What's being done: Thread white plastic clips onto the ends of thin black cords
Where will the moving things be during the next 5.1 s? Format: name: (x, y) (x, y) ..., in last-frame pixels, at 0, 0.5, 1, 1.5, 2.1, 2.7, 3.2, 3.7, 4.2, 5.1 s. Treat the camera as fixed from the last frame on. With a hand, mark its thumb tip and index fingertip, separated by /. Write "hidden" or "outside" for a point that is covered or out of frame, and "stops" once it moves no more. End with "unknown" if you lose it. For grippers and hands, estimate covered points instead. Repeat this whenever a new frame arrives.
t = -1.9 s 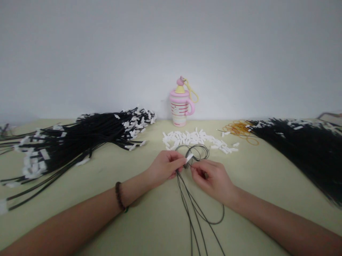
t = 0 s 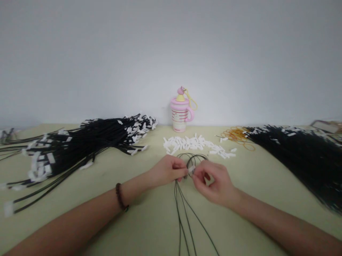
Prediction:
bunch of black cords with white clips: (189, 172) (186, 168) (186, 169) (185, 167) (185, 165) (184, 163) (184, 164) (184, 164) (183, 165) (188, 168)
left hand: (189, 172)/(185, 179) (184, 165)/(183, 171) (185, 165)/(184, 171) (183, 162)/(182, 169) (183, 162)/(182, 167) (181, 157)/(180, 163) (181, 157)/(180, 164) (181, 158)/(180, 164) (180, 158)/(178, 165) (186, 164)/(185, 170)
right hand: (196, 176)/(197, 176) (183, 190)/(186, 194) (187, 198)/(182, 195) (213, 163)/(209, 162) (234, 126)/(229, 123) (197, 180)/(199, 189) (197, 179)/(199, 188) (197, 179)/(199, 188) (197, 175)/(199, 185) (192, 176)/(191, 182)

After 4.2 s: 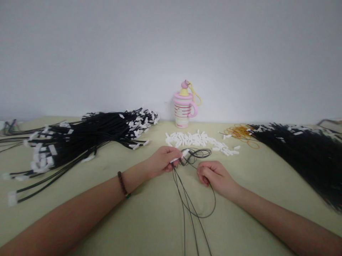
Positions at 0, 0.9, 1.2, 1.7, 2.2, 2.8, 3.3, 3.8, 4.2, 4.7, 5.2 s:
bunch of black cords with white clips: (186, 161) (192, 164) (187, 169) (193, 170) (190, 165) (190, 165) (191, 159) (189, 159) (189, 160) (190, 161) (192, 164)
left hand: (184, 154)/(180, 160) (189, 160)/(188, 166) (180, 159)/(177, 163) (190, 170)/(187, 175) (188, 162)/(186, 167) (188, 162)/(186, 168) (187, 158)/(184, 164) (186, 155)/(185, 162) (188, 158)/(185, 165) (187, 158)/(185, 165) (190, 161)/(187, 168)
right hand: (200, 171)/(202, 181) (195, 172)/(194, 179) (200, 174)/(194, 175) (199, 172)/(201, 175) (185, 184)/(189, 191) (188, 184)/(191, 191) (245, 131)/(240, 130) (237, 129)/(232, 128) (194, 169)/(195, 177) stops

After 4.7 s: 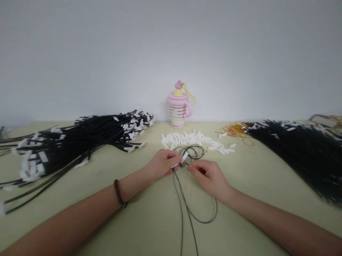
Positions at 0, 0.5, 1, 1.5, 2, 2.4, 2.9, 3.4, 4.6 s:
bunch of black cords with white clips: (185, 161) (187, 164) (187, 164) (194, 184) (188, 162) (186, 163) (182, 158) (184, 159) (185, 160)
left hand: (182, 159)/(181, 166) (185, 162)/(183, 169) (185, 162)/(184, 168) (181, 180)/(178, 183) (185, 163)/(182, 169) (184, 161)/(183, 168) (182, 158)/(180, 165) stops
right hand: (190, 168)/(194, 177) (191, 169)/(192, 178) (190, 169)/(191, 177) (200, 164)/(191, 163) (188, 185)/(186, 183) (180, 185)/(186, 192) (206, 184)/(213, 217) unknown

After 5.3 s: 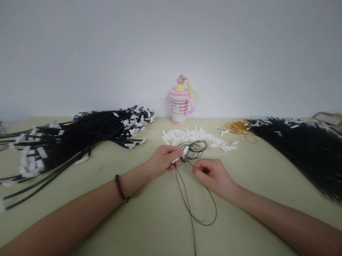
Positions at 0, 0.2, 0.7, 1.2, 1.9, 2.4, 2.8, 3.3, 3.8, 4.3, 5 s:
bunch of black cords with white clips: (188, 156) (188, 156) (188, 157) (189, 158) (192, 162) (188, 154) (201, 182) (193, 159) (191, 154) stops
left hand: (184, 153)/(183, 160) (184, 153)/(183, 160) (185, 154)/(182, 161) (185, 156)/(183, 163) (189, 162)/(188, 169) (179, 148)/(177, 157) (192, 191)/(189, 197) (187, 163)/(185, 170) (184, 159)/(184, 165) (184, 154)/(184, 161) (185, 154)/(184, 161)
right hand: (197, 171)/(198, 177) (194, 170)/(193, 170) (193, 168)/(193, 172) (196, 168)/(195, 172) (196, 172)/(196, 176) (193, 173)/(189, 174) (206, 152)/(203, 147) (188, 194)/(181, 192) (246, 116)/(243, 116) (196, 164)/(197, 171) (198, 168)/(198, 176)

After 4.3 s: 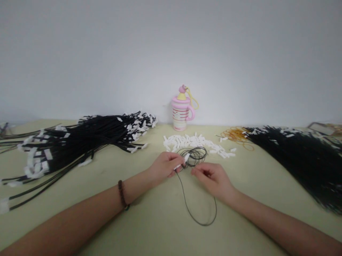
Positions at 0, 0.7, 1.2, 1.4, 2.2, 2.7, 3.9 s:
bunch of black cords with white clips: (191, 159) (192, 161) (192, 161) (193, 161) (193, 166) (189, 155) (167, 159)
left hand: (184, 159)/(184, 166) (185, 160)/(184, 167) (185, 161)/(185, 168) (187, 162)/(184, 170) (190, 169)/(188, 178) (181, 148)/(177, 158) (138, 122)/(137, 124)
right hand: (196, 170)/(196, 176) (198, 173)/(198, 181) (198, 174)/(198, 182) (200, 175)/(199, 183) (196, 177)/(197, 183) (199, 180)/(192, 179) (200, 211)/(195, 194)

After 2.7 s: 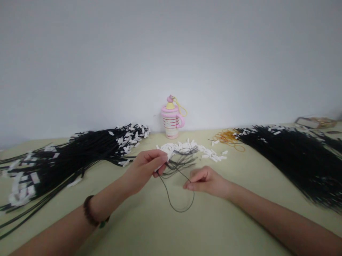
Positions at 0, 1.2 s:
bunch of black cords with white clips: (177, 164) (156, 170)
left hand: (168, 159)/(165, 168) (125, 137)/(125, 138)
right hand: (188, 188)/(183, 188) (191, 221)/(186, 204)

